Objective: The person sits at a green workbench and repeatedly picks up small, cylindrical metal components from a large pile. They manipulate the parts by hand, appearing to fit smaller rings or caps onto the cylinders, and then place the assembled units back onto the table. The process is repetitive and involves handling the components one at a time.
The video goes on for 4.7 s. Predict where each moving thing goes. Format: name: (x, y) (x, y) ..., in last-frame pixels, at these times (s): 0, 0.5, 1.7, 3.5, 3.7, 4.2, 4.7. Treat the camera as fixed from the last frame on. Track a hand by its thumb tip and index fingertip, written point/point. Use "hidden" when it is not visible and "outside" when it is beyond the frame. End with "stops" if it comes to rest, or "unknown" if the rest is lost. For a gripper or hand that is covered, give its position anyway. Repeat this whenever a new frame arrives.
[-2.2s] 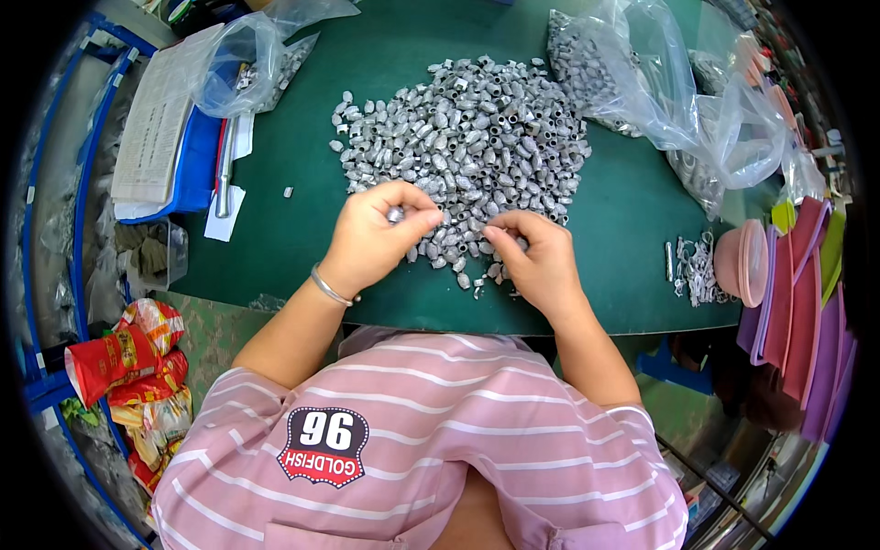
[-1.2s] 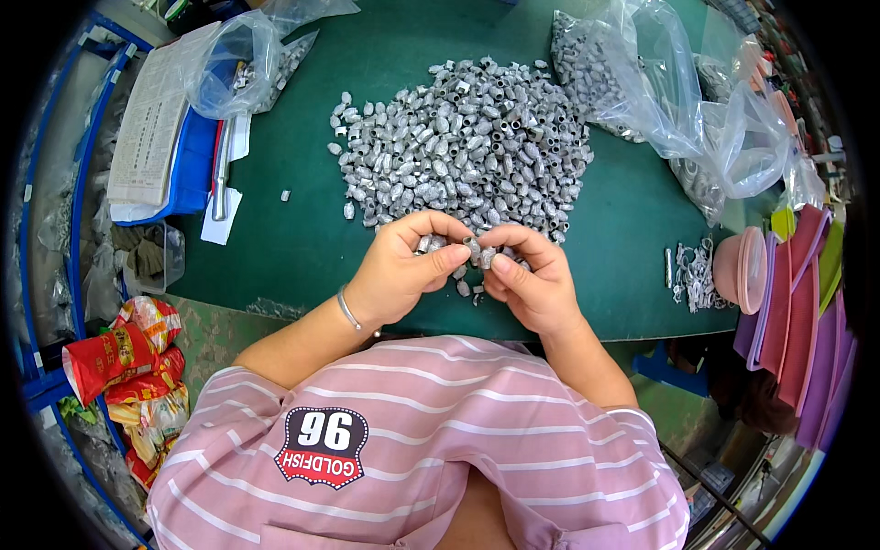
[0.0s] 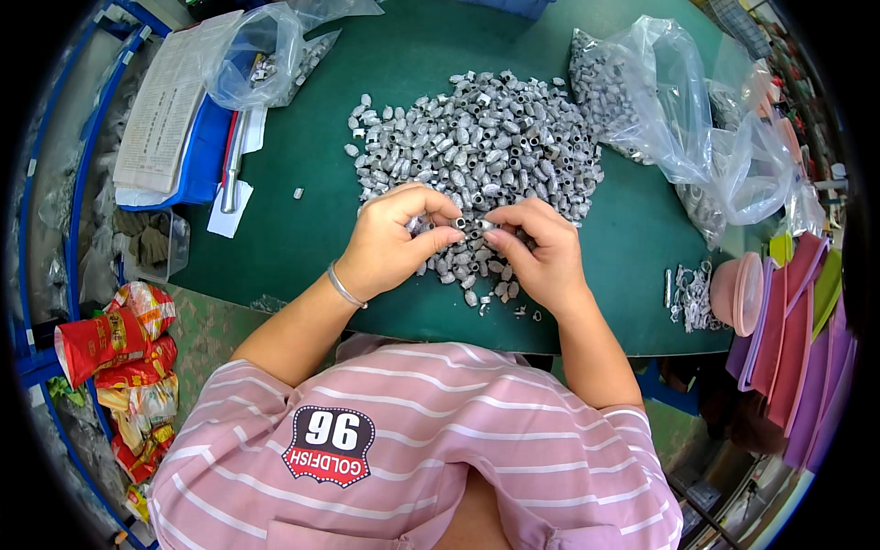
handful of grey metal parts: (421, 224) (432, 247) hidden (398, 230) (408, 228) (432, 223) (431, 248)
left hand: (455, 235)/(451, 216) (474, 263)/(471, 243) (458, 214)/(468, 197) (414, 196)/(420, 208) (450, 208)/(450, 198) (469, 231)/(471, 216) (444, 205)/(458, 208)
right hand: (492, 234)/(495, 221) (494, 257)/(489, 235) (504, 208)/(506, 191) (513, 225)/(513, 215) (487, 226)/(487, 211) (511, 229)/(504, 224) (520, 212)/(505, 224)

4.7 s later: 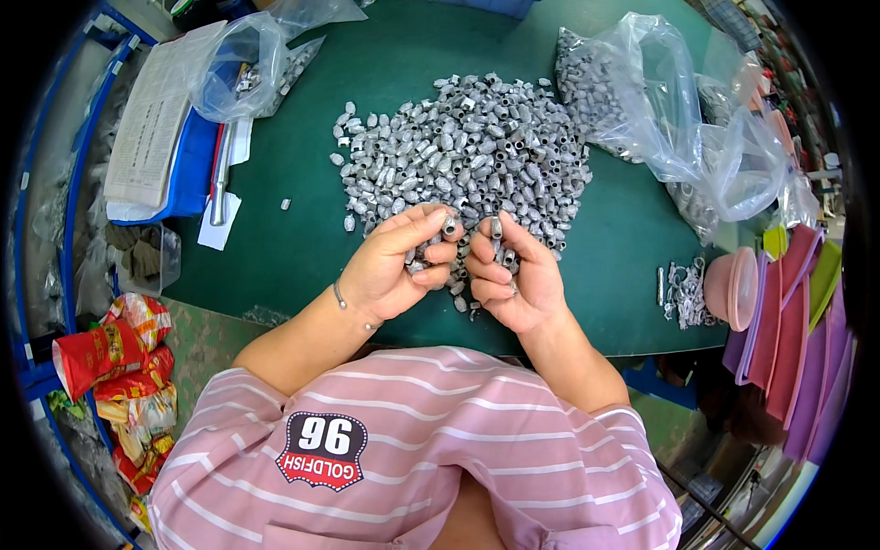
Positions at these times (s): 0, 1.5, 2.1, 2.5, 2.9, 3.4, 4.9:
handful of grey metal parts: hidden hidden hidden hidden hidden (438, 257) (420, 263)
handful of grey metal parts: hidden hidden hidden hidden hidden (520, 261) (513, 279)
grey oval metal sleeve: hidden hidden (464, 256) (427, 238) hidden hidden hidden
grey oval metal sleeve: hidden hidden (490, 252) (518, 253) hidden hidden hidden
left hand: (431, 213)/(445, 215) (439, 233)/(445, 220) (454, 262)/(462, 240) (421, 240)/(441, 225) (446, 255)/(462, 240) (468, 273)/(470, 255) (452, 274)/(449, 260)
right hand: (508, 216)/(493, 229) (501, 245)/(500, 233) (503, 255)/(486, 235) (520, 259)/(506, 236) (496, 240)/(487, 223) (497, 263)/(497, 237) (480, 282)/(482, 264)

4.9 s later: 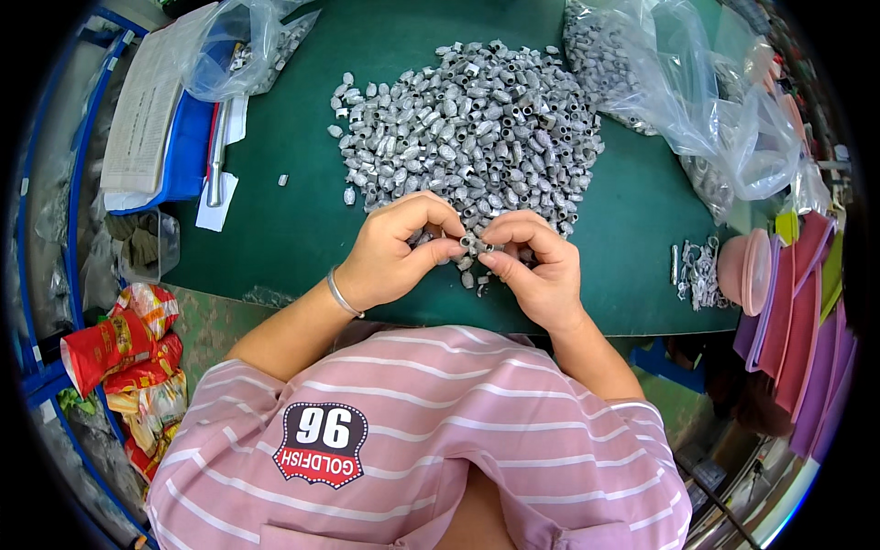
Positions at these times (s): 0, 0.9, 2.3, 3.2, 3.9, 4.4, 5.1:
handful of grey metal parts: (424, 236) (413, 237) hidden (407, 226) (428, 257) (416, 252) (399, 244)
grey oval metal sleeve: hidden hidden hidden hidden (470, 263) (466, 238) hidden
grey oval metal sleeve: hidden hidden hidden hidden (481, 264) (501, 249) hidden
left hand: (458, 248)/(455, 233) (430, 210)/(449, 208) (458, 230)/(472, 228) (444, 238)/(444, 237) (465, 271)/(463, 251) (445, 233)/(461, 227) (417, 219)/(433, 211)
right hand: (487, 256)/(489, 237) (524, 230)/(516, 234) (504, 239)/(496, 226) (502, 248)/(502, 254) (484, 275)/(486, 254) (512, 253)/(500, 227) (488, 256)/(486, 252)

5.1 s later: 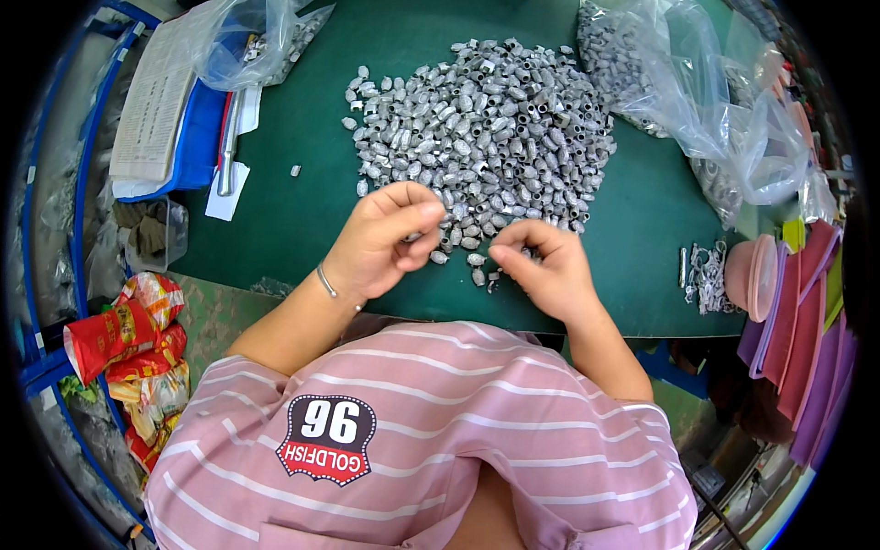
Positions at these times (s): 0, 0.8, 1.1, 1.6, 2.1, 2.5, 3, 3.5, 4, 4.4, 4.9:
handful of grey metal parts: (411, 238) (423, 238) (424, 246) (426, 261) (421, 265) hidden hidden hidden (425, 242) hidden hidden
handful of grey metal parts: (532, 254) (522, 258) (528, 273) (533, 254) (529, 254) (526, 254) (522, 254) (528, 265) (526, 257) (525, 262) (524, 268)
grey oval metal sleeve: hidden (467, 249) (472, 247) (467, 231) (461, 238) hidden hidden hidden hidden hidden hidden
grey oval metal sleeve: hidden (487, 258) (503, 239) hidden hidden hidden hidden hidden hidden hidden hidden
grey oval metal sleeve: hidden hidden hidden hidden hidden hidden (496, 255) (506, 239) hidden hidden hidden
left hand: (430, 213)/(447, 206) (458, 249)/(463, 236) (459, 241)/(478, 232) (451, 228)/(475, 211) (442, 226)/(457, 220) (442, 259)/(447, 244) (444, 265)/(451, 256) (450, 242)/(468, 235) (429, 213)/(455, 204) (444, 250)/(457, 235) (467, 253)/(468, 241)
right hand: (499, 253)/(498, 248) (490, 268)/(492, 249) (512, 242)/(500, 225) (535, 223)/(526, 228) (478, 258)/(480, 245) (482, 256)/(485, 246) (496, 266)/(494, 243) (525, 231)/(510, 222) (536, 225)/(516, 223) (498, 296)/(481, 287) (492, 281)/(492, 268)

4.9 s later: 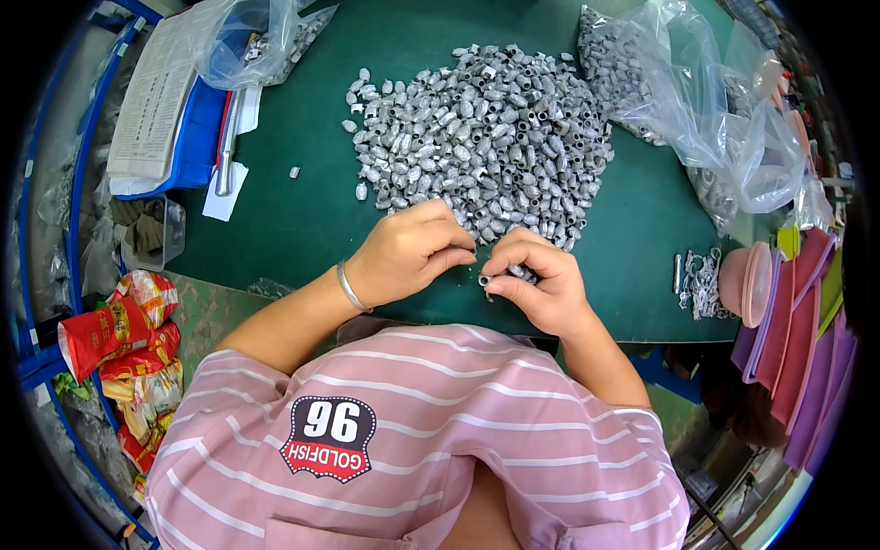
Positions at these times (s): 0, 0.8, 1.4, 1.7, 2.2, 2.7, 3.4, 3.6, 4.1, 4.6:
handful of grey metal parts: hidden (432, 264) (386, 211) (392, 203) (402, 189) (412, 176) (433, 219) (435, 213) (435, 201) (468, 223)
handful of grey metal parts: (521, 274) (522, 266) hidden hidden hidden hidden hidden hidden (532, 210) (506, 237)
left hand: (465, 257)/(466, 246) (448, 215)/(455, 234) (405, 171)/(411, 182) (407, 143)/(408, 144) (431, 163)/(432, 163) (450, 173)/(450, 171) (445, 183)/(466, 184) (438, 178)/(461, 182) (468, 204)/(468, 183) (487, 226)/(490, 206)
right hand: (489, 286)/(490, 273) (521, 225)/(501, 228) (502, 203)/(496, 196) (508, 144)/(506, 131) (500, 150)/(498, 129) (501, 166)/(483, 138) (514, 171)/(515, 160) (520, 147)/(521, 134) (526, 162)/(505, 175) (499, 180)/(485, 203)

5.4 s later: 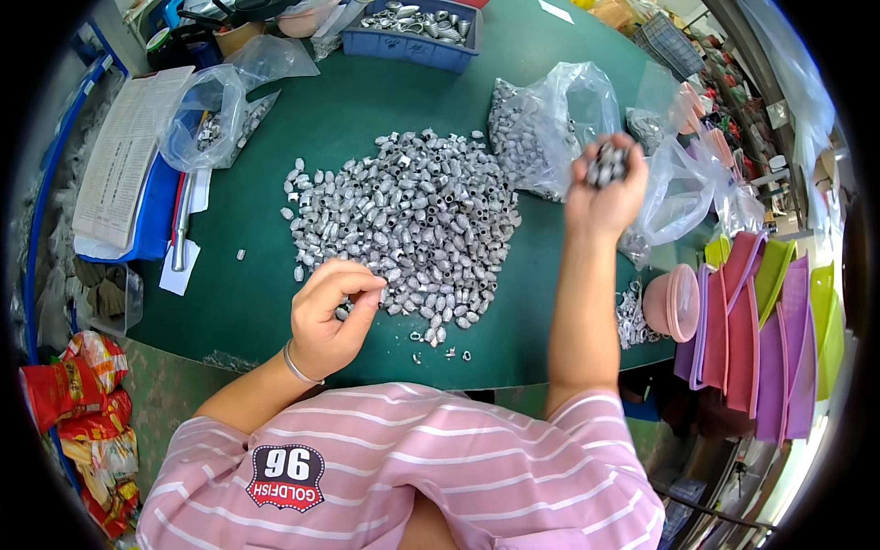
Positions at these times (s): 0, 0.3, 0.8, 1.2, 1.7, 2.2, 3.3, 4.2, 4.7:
grey oval metal sleeve: hidden hidden hidden (437, 256) (420, 276) hidden hidden hidden hidden
grey oval metal sleeve: hidden hidden hidden hidden hidden hidden hidden (460, 246) (449, 278)
left hand: (371, 292)/(376, 284) (366, 288)/(369, 278) (429, 245)/(429, 236) (417, 264)/(428, 247) (401, 274)/(418, 261) (422, 258)/(427, 247) (414, 264)/(430, 255) (432, 266)/(439, 253) (438, 283)/(440, 261)
right hand: (622, 146)/(608, 137) (536, 172)/(537, 160) (466, 240)/(466, 226) (454, 274)/(461, 256) (464, 273)/(449, 259) (470, 252)/(468, 238) (472, 269)/(458, 266) (466, 251)/(468, 240) (456, 285)/(453, 261)

